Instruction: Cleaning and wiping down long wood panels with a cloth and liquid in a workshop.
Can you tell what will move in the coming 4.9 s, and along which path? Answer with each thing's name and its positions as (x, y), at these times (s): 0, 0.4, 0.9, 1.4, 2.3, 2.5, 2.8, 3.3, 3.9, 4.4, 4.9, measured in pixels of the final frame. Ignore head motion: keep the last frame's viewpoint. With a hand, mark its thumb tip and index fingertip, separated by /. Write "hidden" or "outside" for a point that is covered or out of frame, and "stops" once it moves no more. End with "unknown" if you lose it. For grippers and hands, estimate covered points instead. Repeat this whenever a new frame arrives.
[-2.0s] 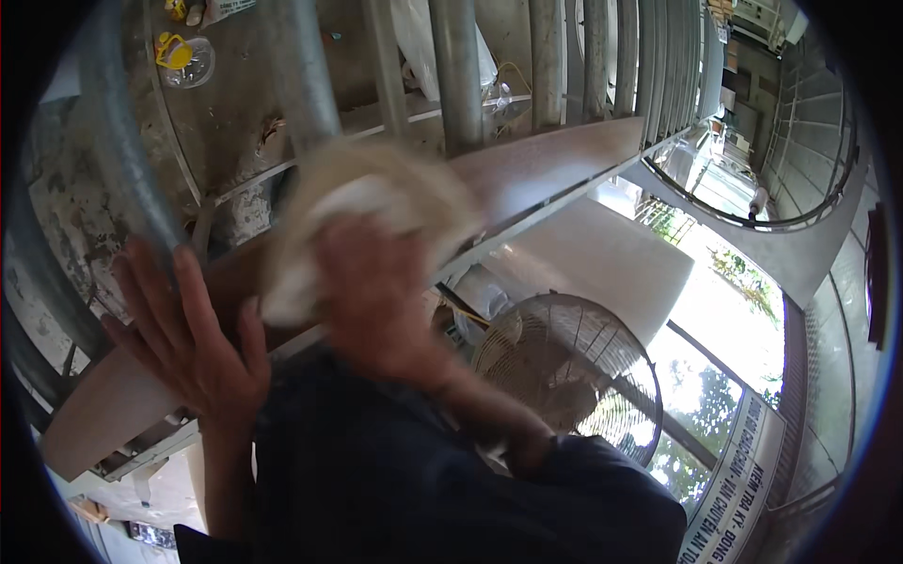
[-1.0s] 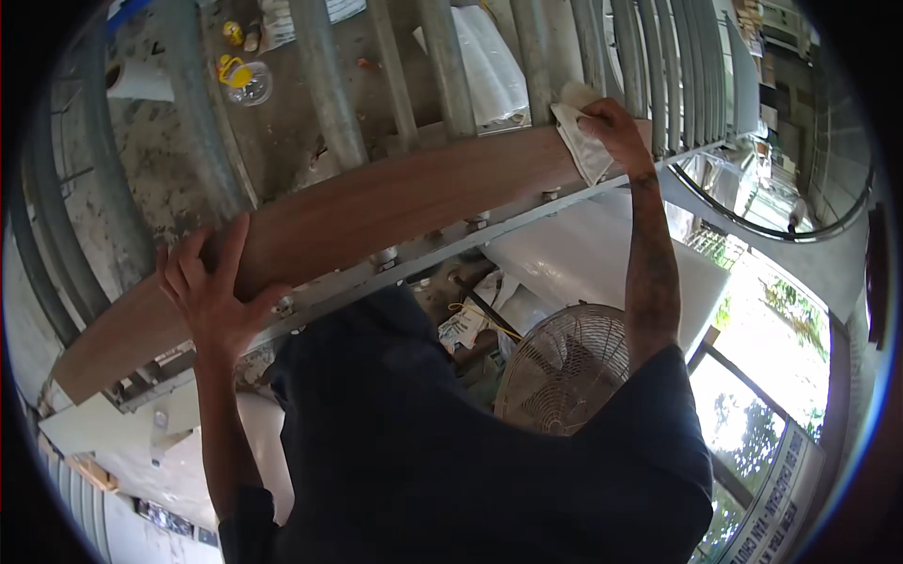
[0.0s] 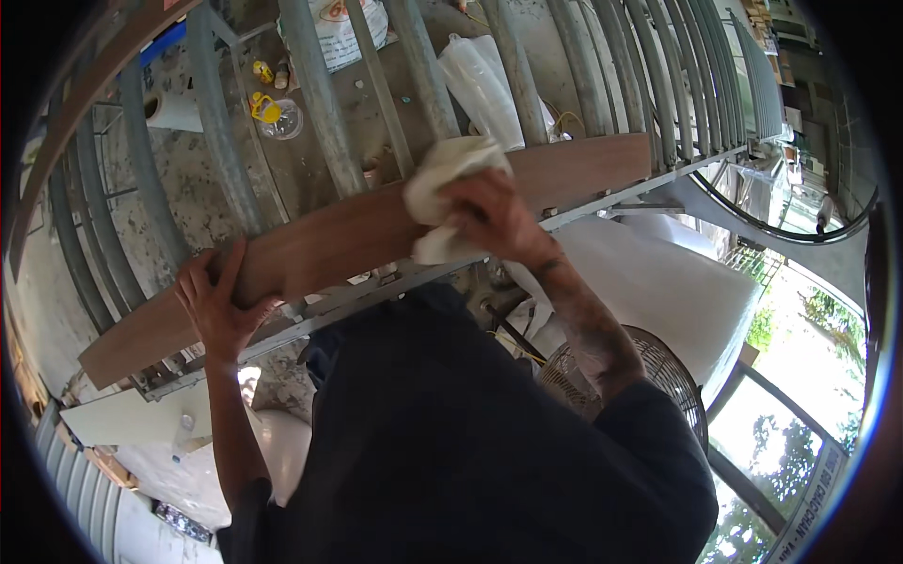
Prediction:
off-white cloth: (449, 190) (440, 179) (418, 150) (526, 144) (633, 139) (601, 150) (628, 156) (416, 151) (275, 214) (131, 287) (78, 321)
long brown wood panel: (370, 230) (370, 231) (363, 237) (395, 223) (425, 222) (417, 222) (352, 246) (270, 266) (174, 315) (117, 357) (121, 370)
left hand: (284, 297)/(239, 243) (277, 298)/(232, 247) (277, 293)/(235, 241) (273, 292)/(232, 239) (270, 297)/(224, 242) (267, 299)/(222, 243) (286, 292)/(244, 240) (285, 280)/(235, 228) (101, 354)/(99, 349) (98, 350)/(100, 344) (93, 348)/(95, 344)
right hand: (447, 219)/(439, 196) (432, 174)/(438, 167) (379, 178)/(382, 172) (493, 156)/(501, 150) (628, 151)/(629, 143) (609, 153)/(612, 145) (630, 158)/(630, 152) (405, 178)/(408, 170) (270, 219)/(270, 212) (133, 289)/(129, 285) (75, 329)/(76, 314)

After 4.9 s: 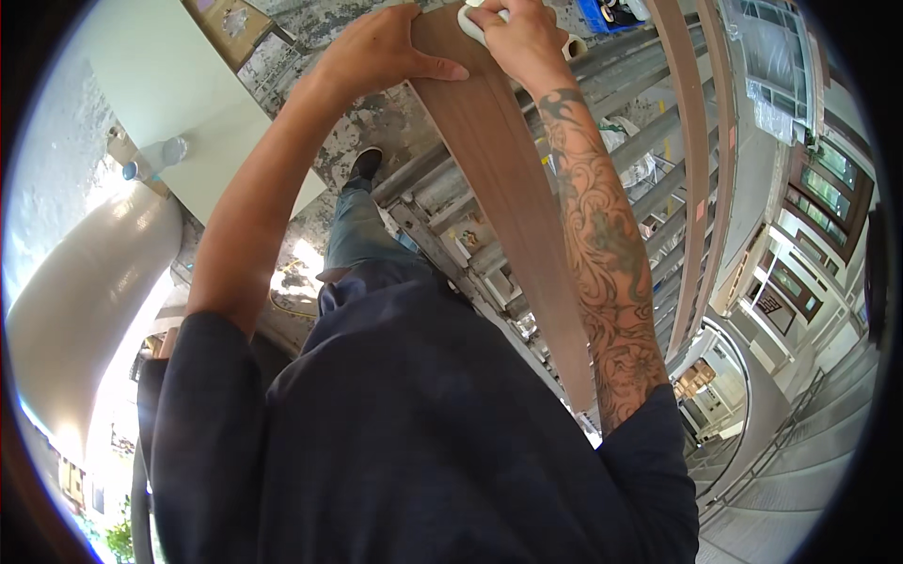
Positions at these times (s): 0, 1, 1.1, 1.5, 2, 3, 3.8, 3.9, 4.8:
off-white cloth: (480, 21) (483, 32) (498, 53) (558, 206) (520, 92) (577, 229) (559, 293) (574, 308) (534, 212)
long brown wood panel: (525, 240) (531, 233) (531, 236) (535, 245) (536, 236) (581, 308) (565, 283) (552, 277) (563, 271)
left hand: (464, 78)/(418, 35) (464, 71)/(427, 36) (465, 73)/(428, 36) (467, 77)/(425, 33) (461, 83)/(414, 46) (526, 230)/(550, 189) (453, 55)/(458, 11) (441, 31)/outside (465, 55)/(428, 57)
right hand: (471, 10)/(486, 15) (480, 33)/(495, 38) (499, 67)/(513, 69) (558, 202)/(563, 205) (528, 126)/(537, 133) (639, 232)/(624, 214) (570, 290)/(577, 265) (584, 307)/(593, 267) (538, 206)/(550, 192)

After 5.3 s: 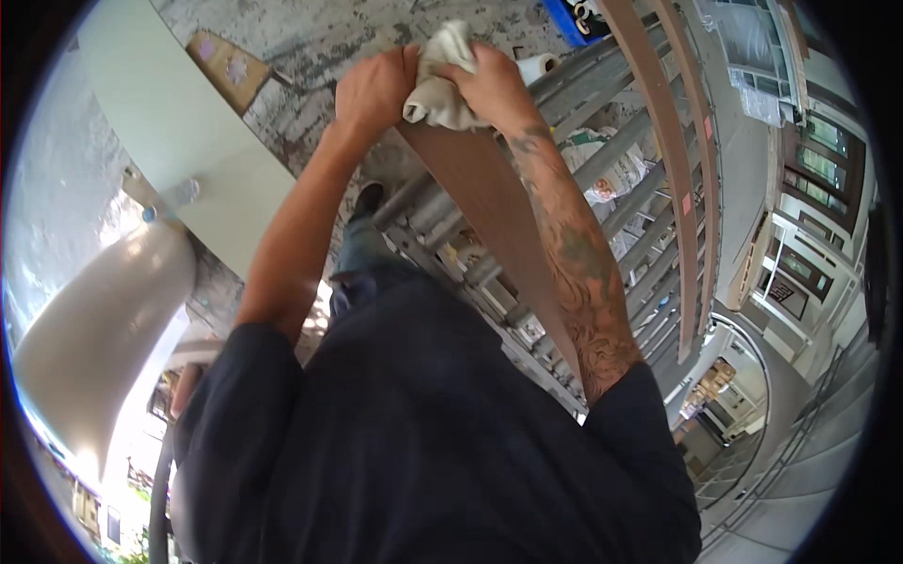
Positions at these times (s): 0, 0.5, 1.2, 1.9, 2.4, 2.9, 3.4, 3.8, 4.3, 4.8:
off-white cloth: (442, 82) (550, 245) (479, 182) (404, 74) (583, 332) (598, 370) (586, 356) (542, 293) (598, 379) (572, 334)
long brown wood panel: (511, 243) (520, 252) (514, 259) (488, 241) (518, 278) (479, 282) (516, 309) (526, 313) (494, 315) (463, 312)
left hand: (415, 56)/(402, 68) (401, 56)/(386, 69) (377, 53)/(360, 70) (391, 66)/(379, 65) (337, 40)/(329, 44) (325, 2)/outside (473, 139)/(486, 112) (467, 139)/(472, 115) (442, 114)/(438, 94) (403, 98)/(397, 78)
right hand: (445, 80)/(460, 71) (549, 238)/(556, 226) (480, 167)/(495, 154) (394, 51)/(418, 40) (584, 324)/(590, 315) (601, 370)/(606, 364) (591, 353)/(597, 345) (553, 283)/(562, 275) (601, 375)/(604, 370) (576, 333)/(582, 328)

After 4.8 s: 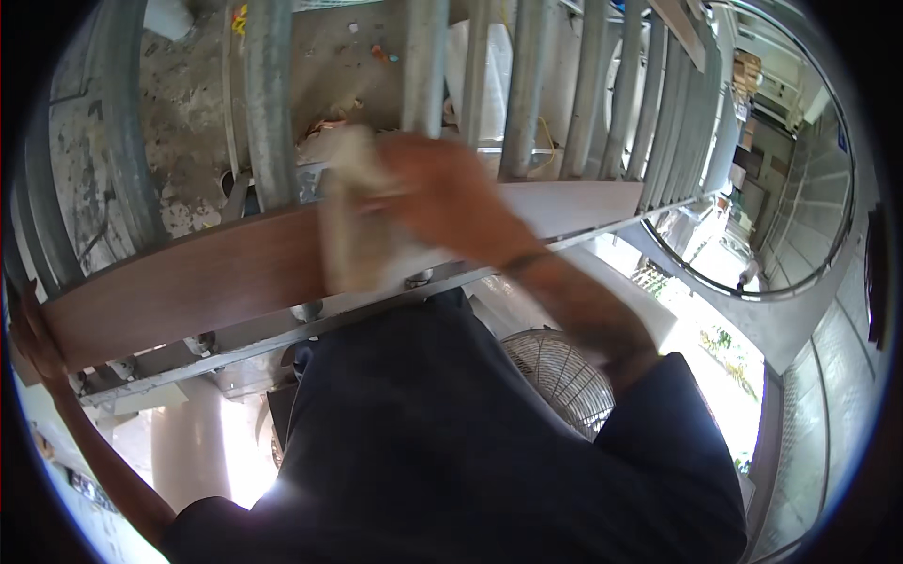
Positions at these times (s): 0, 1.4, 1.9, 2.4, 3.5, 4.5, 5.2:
off-white cloth: (357, 211) (293, 236) (557, 181) (567, 147) (577, 141) (542, 185) (506, 249)
long brown wood panel: (303, 254) (393, 204) (384, 205) (380, 176) (381, 142) (348, 145) (238, 133)
left hand: (31, 299)/(30, 275) (273, 297)/(235, 191) (258, 293)/(218, 183) (247, 284)/(215, 187) (194, 252)/(178, 155) (204, 249)/(192, 159) (184, 168)/(205, 112)
right hand: (367, 200)/(377, 176) (287, 212)/(311, 179) (541, 165)/(546, 149) (586, 150)/(587, 147) (551, 158)/(571, 134) (512, 215)/(534, 186) (569, 268)/(538, 224)

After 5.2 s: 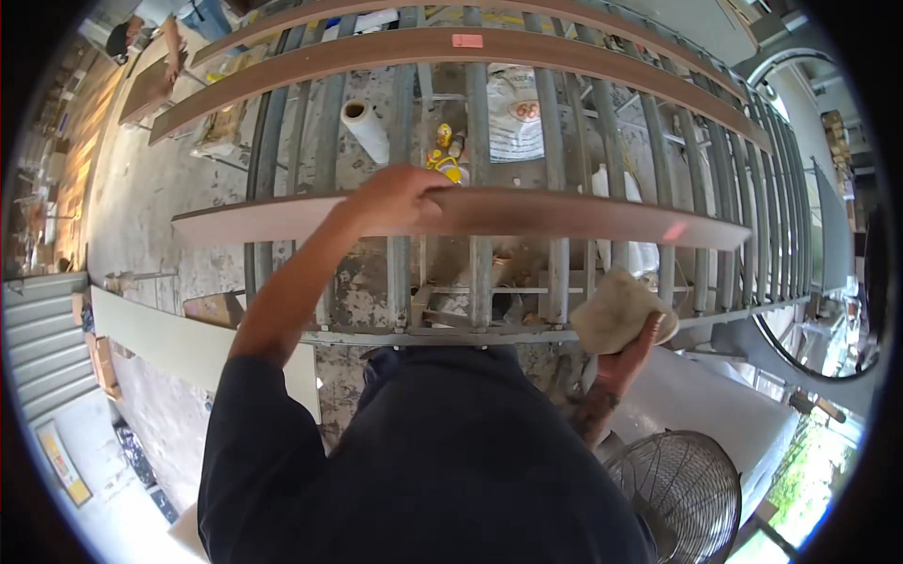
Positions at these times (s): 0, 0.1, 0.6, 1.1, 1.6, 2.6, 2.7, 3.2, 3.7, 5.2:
off-white cloth: (618, 310) (611, 313) (659, 275) (601, 217) (669, 204) (688, 237) (674, 238) (691, 281) (740, 325) (699, 254)
long brown wood panel: (459, 211) (461, 203) (531, 200) (529, 203) (521, 213) (526, 222) (526, 221) (595, 214) (580, 230) (581, 225)
left hand: (433, 212)/(448, 190) (433, 196)/(445, 176) (413, 180)/(409, 149) (383, 192)/(374, 166) (385, 192)/(372, 169) (387, 193)/(370, 171) (387, 192)/(370, 171) (557, 171)/(565, 149) (674, 230)/(684, 201) (671, 230)/(683, 197)
right hand: (662, 316)/(640, 294) (657, 325)/(636, 302) (660, 266)/(657, 258) (624, 230)/(624, 216) (668, 220)/(675, 198) (676, 256)/(680, 236) (672, 259)/(679, 236) (713, 287)/(704, 280) (742, 317)/(744, 322) (695, 257)/(706, 250)

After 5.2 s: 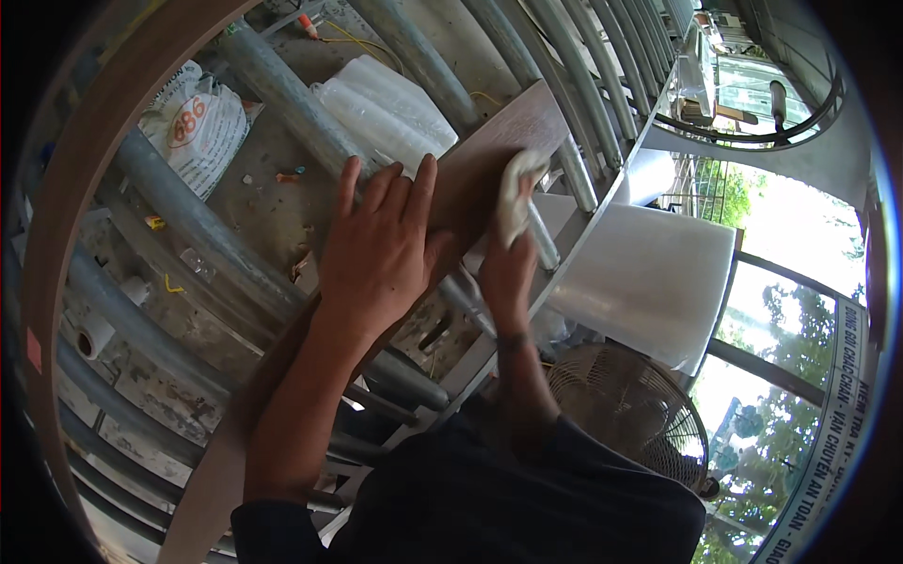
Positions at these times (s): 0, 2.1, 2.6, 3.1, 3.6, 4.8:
off-white cloth: (519, 190) (238, 395) (181, 491) (147, 553) (174, 560) (189, 512)
long brown wood panel: (313, 331) (213, 403) (186, 504) (198, 557) outside (208, 557)
left hand: (446, 232)/(438, 157) (175, 562)/outside (161, 557)/(159, 546) (169, 558)/(152, 552) outside/(153, 562) outside
right hand: (514, 202)/(528, 172) (259, 396)/(217, 396) (197, 491)/(170, 492) (152, 548)/(146, 556) (184, 552)/(183, 562) (219, 511)/(174, 503)

